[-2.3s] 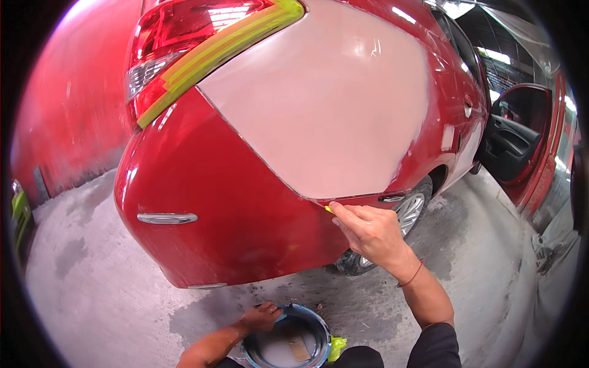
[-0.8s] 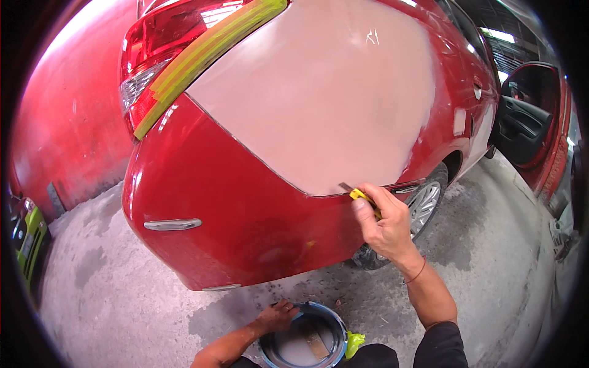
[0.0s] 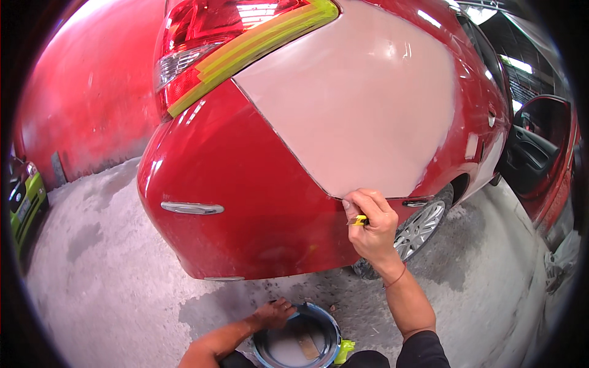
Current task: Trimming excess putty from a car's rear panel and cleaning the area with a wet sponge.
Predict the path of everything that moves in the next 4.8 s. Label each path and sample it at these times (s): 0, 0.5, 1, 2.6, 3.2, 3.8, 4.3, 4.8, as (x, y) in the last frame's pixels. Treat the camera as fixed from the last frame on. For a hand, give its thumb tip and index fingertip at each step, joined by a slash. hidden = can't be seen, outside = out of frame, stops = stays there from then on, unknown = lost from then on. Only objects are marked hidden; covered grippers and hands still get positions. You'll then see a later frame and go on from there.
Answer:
yellow utility knife: (360, 220) (418, 206) (361, 222) (329, 205) (323, 194) (318, 182) (312, 176) (315, 181)
left hand: (285, 318)/(294, 309) (288, 319)/(297, 309) (285, 318)/(294, 309) (228, 154)/(170, 116) (232, 151)/(171, 117) (242, 148)/(177, 113) stops
right hand: (348, 203)/(347, 198) (388, 182)/(388, 188) (362, 236)/(361, 212) (338, 227)/(331, 202) (327, 214)/(319, 188) (327, 204)/(316, 175) (330, 207)/(310, 171) (335, 213)/(312, 176)

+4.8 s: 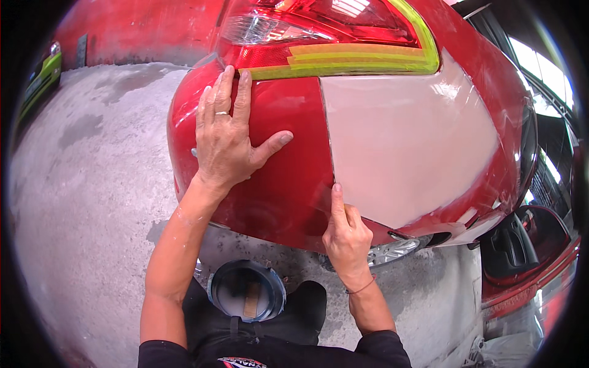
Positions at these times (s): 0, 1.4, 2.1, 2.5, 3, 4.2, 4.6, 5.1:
yellow utility knife: (335, 184) (340, 188) (335, 180) (328, 182) (335, 212) (338, 190) (337, 197) (338, 201)
left hand: (289, 134)/(246, 70) (289, 134)/(247, 73) (288, 134)/(247, 71) (280, 136)/(240, 75) (276, 135)/(236, 75) (290, 133)/(248, 72) stops
right hand: (336, 215)/(336, 182) (343, 218)/(345, 189) (335, 208)/(338, 180) (328, 217)/(333, 182) (329, 226)/(331, 191) (339, 215)/(341, 190) (339, 227)/(337, 197) (341, 232)/(340, 202)

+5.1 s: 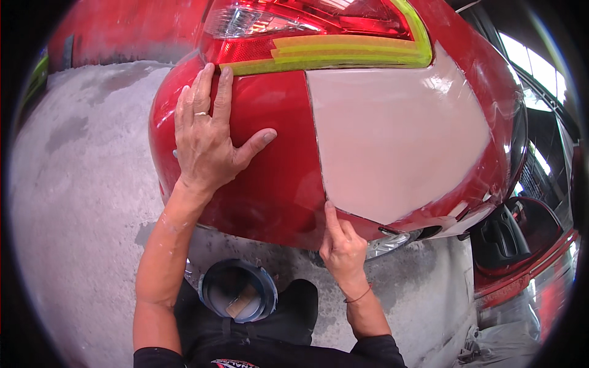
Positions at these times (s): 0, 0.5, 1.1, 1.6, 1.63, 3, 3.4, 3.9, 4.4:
yellow utility knife: (327, 199) (327, 209) (315, 199) (320, 211) (321, 215) (305, 247) (305, 245) (296, 248) (302, 244)
left hand: (273, 132)/(228, 67) (263, 128)/(223, 69) (247, 124)/(208, 66) (242, 121)/(204, 64) (243, 121)/(204, 64) (236, 117)/(204, 63) (240, 119)/(205, 63) (239, 118)/(208, 66) unknown
right hand: (331, 229)/(329, 200) (334, 231)/(335, 209) (325, 223)/(322, 202) (320, 220)/(325, 207) (321, 222)/(325, 211) (319, 221)/(307, 201) (319, 219)/(307, 199) (313, 222)/(303, 201) (318, 218)/(306, 199)

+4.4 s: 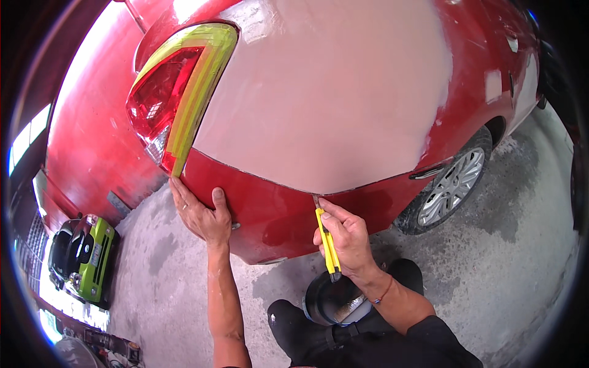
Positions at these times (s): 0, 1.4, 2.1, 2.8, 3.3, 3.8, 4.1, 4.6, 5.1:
yellow utility knife: (328, 242) (321, 233) (319, 209) (318, 215) (325, 211) (323, 210) (323, 209) (347, 197) (351, 195)
right hand: (323, 213)/(314, 200) (318, 214)/(310, 199) (317, 214)/(314, 194) (318, 219)/(314, 196) (325, 217)/(322, 197) (314, 220)/(315, 195) (320, 217)/(319, 192) (346, 205)/(343, 197) (348, 197)/(347, 187)

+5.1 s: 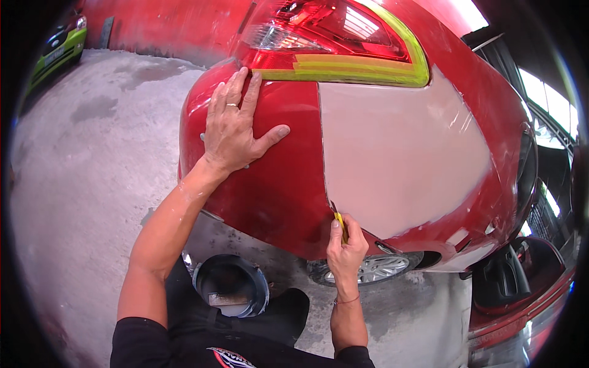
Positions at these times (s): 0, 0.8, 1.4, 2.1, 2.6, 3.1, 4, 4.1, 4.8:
yellow utility knife: (340, 222) (334, 211) (340, 210) (338, 215) (327, 189) stops
right hand: (337, 221)/(341, 214) (333, 220)/(339, 207) (343, 218)/(345, 207) (332, 220)/(340, 207) (323, 211)/(330, 188) (328, 216)/(329, 188) (334, 214)/(334, 191) (333, 213)/(333, 190) (332, 214)/(332, 187)

